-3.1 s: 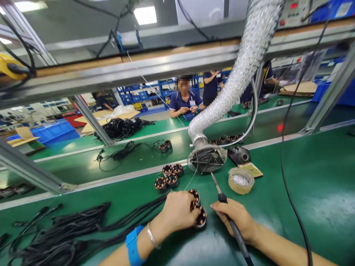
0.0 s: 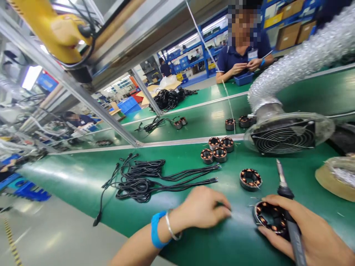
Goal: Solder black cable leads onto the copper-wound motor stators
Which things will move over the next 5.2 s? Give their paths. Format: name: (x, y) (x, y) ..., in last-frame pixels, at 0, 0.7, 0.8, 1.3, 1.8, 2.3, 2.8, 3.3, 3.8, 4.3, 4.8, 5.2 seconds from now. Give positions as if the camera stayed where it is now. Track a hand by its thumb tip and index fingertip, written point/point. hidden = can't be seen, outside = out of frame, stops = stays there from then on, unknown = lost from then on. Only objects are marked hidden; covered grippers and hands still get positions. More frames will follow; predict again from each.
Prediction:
soldering iron: (291, 220) (292, 221) (301, 220) (290, 217) (295, 205) (287, 204) (281, 210) (286, 208) (279, 209) (289, 212) (311, 218) outside
copper-wound stator: (272, 218) (272, 214) (277, 214) (273, 209) (275, 209) hidden hidden hidden hidden (266, 203) (272, 206) (272, 206)
black cable: hidden (55, 163) (181, 173) (236, 200) (245, 198) (243, 194) (242, 193) (243, 193) (240, 197) (243, 196) (237, 193) (238, 194)
solder wire: (234, 140) (176, 125) (223, 139) (231, 163) (237, 160) (237, 155) (241, 154) (237, 155) (241, 143) (222, 133) (219, 132) (217, 127)
left hand: (227, 211)/(230, 209) (69, 151)/(79, 155) (176, 175)/(167, 175) (242, 201)/(234, 208) (251, 195)/(245, 214) (246, 192)/(244, 208) (246, 188)/(250, 193) (247, 189)/(243, 198) (255, 204)/(255, 210) (254, 199)/(244, 202) (249, 190)/(240, 195) (247, 192)/(243, 198)
right hand: (265, 222)/(265, 201) (266, 220)/(267, 196) (268, 221)/(268, 194) (262, 202)/(258, 188) (264, 198)/(265, 185) (251, 196)/(256, 182) (249, 200)/(253, 187) (255, 199)/(258, 187) (256, 198)/(249, 193) (265, 198)/(255, 191) (282, 198)/(266, 182) (313, 210)/(298, 202)

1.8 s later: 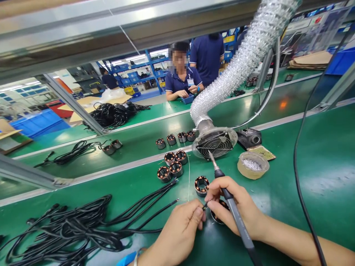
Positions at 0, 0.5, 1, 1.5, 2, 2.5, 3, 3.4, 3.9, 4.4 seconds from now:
soldering iron: (230, 201) (226, 201) (225, 208) (226, 205) (222, 210) (228, 209) (238, 208) (263, 205) (263, 205) (258, 227)
solder wire: (189, 174) (189, 169) (191, 167) (189, 168) (190, 156) (174, 150) (171, 150) (169, 145) stops
left hand: (204, 204)/(203, 226) (200, 203)/(202, 221) (199, 200)/(204, 202) (200, 200)/(200, 210) (208, 212)/(210, 217) (207, 207)/(201, 214) (203, 199)/(197, 208) (202, 202)/(199, 210) stops
right hand: (212, 203)/(210, 192) (204, 205)/(205, 190) (204, 209)/(204, 196) (208, 207)/(207, 195) (207, 206)/(201, 205) (213, 204)/(204, 202) (223, 198)/(209, 189) (239, 200)/(231, 197) (237, 201)/(229, 199) (238, 218)/(223, 212)

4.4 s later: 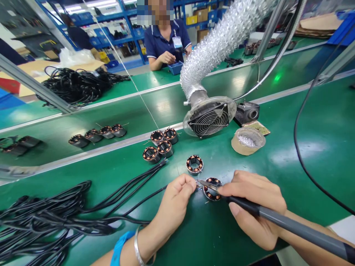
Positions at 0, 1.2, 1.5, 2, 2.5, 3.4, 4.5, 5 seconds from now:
soldering iron: (261, 211) (223, 193) (227, 196) (228, 196) (261, 202) (271, 215) (277, 211) (233, 209)
black cable: (190, 188) (190, 186) (190, 189) (190, 190) (192, 190) (192, 192) (192, 191) (193, 196)
left hand: (196, 181)/(193, 191) (197, 181)/(198, 188) (196, 180)/(192, 192) (195, 182)/(193, 194) (196, 184)/(196, 196) (196, 184)/(195, 197) (197, 184)/(195, 196) (200, 191)/(199, 205)
right hand: (236, 201)/(220, 198) (203, 181)/(191, 183) (210, 182)/(199, 185) (210, 182)/(202, 180) (230, 189)/(217, 173) (240, 205)/(225, 203) (245, 199)/(232, 188) (213, 190)/(201, 196)

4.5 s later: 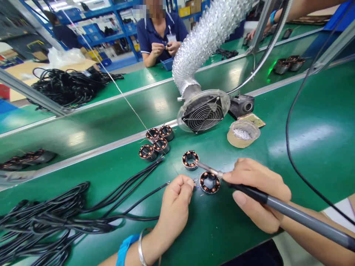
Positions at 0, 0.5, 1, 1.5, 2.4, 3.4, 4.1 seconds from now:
soldering iron: (266, 199) (227, 200) (227, 201) (227, 196) (271, 201) (271, 223) (276, 218)
copper-wound stator: (210, 183) (205, 189) (205, 184) (206, 181) (209, 181) stops
left hand: (193, 179)/(192, 191) (196, 185)/(196, 199) (200, 181)/(194, 196) (195, 183)/(191, 193) (197, 183)/(194, 195) stops
right hand: (237, 190)/(222, 180) (207, 184)/(195, 190) (209, 186)/(199, 190) (210, 183)/(201, 185) (246, 198)/(233, 191) (244, 212)/(227, 205) (250, 212)/(233, 203)

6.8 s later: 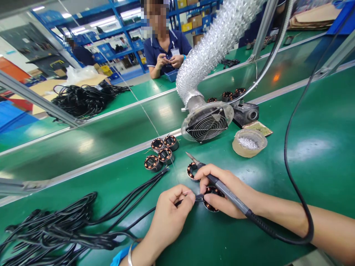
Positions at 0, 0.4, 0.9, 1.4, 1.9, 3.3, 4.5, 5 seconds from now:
soldering iron: (226, 191) (227, 193) (221, 201) (227, 204) (230, 191) (222, 199) hidden hidden
copper-wound stator: (212, 198) (212, 199) (209, 203) (214, 210) (227, 235) stops
copper-wound stator: (195, 171) (195, 171) (195, 171) (195, 171) (206, 190) (206, 193) hidden hidden
black cable: (182, 202) (182, 200) (185, 202) (195, 217) (179, 260) stops
solder wire: (157, 133) (157, 134) (158, 136) (168, 137) (159, 133) (150, 136) (163, 120) outside
left hand: (196, 193)/(194, 206) (196, 192)/(196, 201) (197, 196)/(197, 209) (196, 207)/(203, 211) (202, 181)/(202, 179) (203, 200)/(192, 207) (146, 213)/(151, 210) outside
right hand: (210, 198)/(198, 180) (208, 194)/(198, 182) (207, 195)/(199, 197) (212, 201)/(206, 200) (220, 194)/(207, 180) (211, 203)/(202, 188) unknown

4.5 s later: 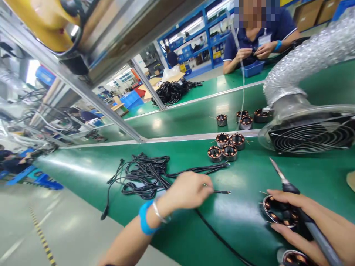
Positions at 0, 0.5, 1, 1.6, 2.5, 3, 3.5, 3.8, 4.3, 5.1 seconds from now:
soldering iron: hidden hidden (311, 225) (325, 227) (310, 222) (305, 217) (305, 217) (297, 216) (312, 222) outside
copper-wound stator: hidden hidden (281, 214) (284, 210) (289, 207) (284, 208) (291, 212) (290, 211) (289, 208) (297, 205)
black cable: (214, 191) (214, 191) (199, 193) (239, 198) (261, 197) (255, 193) (256, 193) (260, 198) (261, 196) (249, 188)
solder wire: (242, 115) (127, 136) (199, 152) (223, 166) (241, 164) (240, 162) (236, 153) (233, 146) (237, 144) (232, 147)
left hand: (205, 187)/(208, 188) (127, 170)/(130, 168) (198, 195)/(197, 192) (236, 202)/(230, 205) (261, 193)/(262, 210) (259, 192)/(248, 200) (254, 191)/(248, 202) (264, 203)/(267, 210) (263, 198)/(253, 205) (252, 186)/(249, 192)

